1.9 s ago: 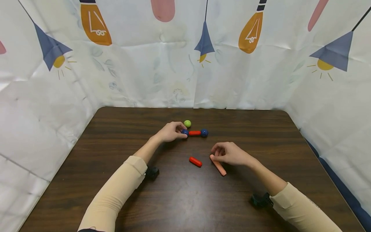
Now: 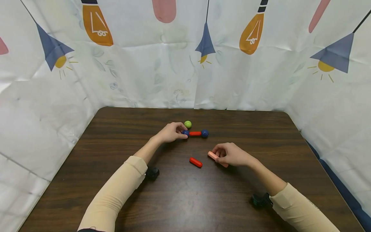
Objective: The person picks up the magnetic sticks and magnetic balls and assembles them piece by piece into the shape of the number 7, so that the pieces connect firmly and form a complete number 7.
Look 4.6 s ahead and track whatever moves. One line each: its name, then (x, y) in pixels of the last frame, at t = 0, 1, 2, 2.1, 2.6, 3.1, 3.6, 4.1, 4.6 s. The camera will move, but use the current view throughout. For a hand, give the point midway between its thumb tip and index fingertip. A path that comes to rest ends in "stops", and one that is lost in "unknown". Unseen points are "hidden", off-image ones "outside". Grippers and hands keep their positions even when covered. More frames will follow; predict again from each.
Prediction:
long peach magnetic stick: (218, 159) (214, 155) (210, 151) (210, 151) (207, 150) (207, 150) (206, 150) (206, 148) (206, 146)
right hand: (209, 159) (206, 152) (204, 147) (203, 147) (201, 147) (201, 146) (201, 146) stops

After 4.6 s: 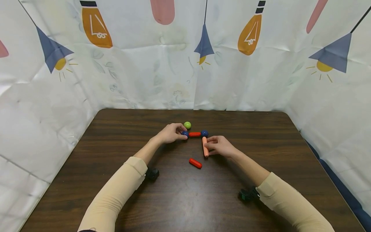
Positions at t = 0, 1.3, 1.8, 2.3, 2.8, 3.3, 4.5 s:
left hand: (181, 135) (181, 135) (181, 135) (181, 135) (182, 134) (179, 134) (187, 149)

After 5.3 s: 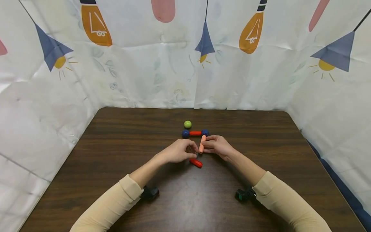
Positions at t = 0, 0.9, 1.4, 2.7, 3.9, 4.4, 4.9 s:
left hand: (192, 156) (194, 164) (192, 167) (192, 166) (194, 164) stops

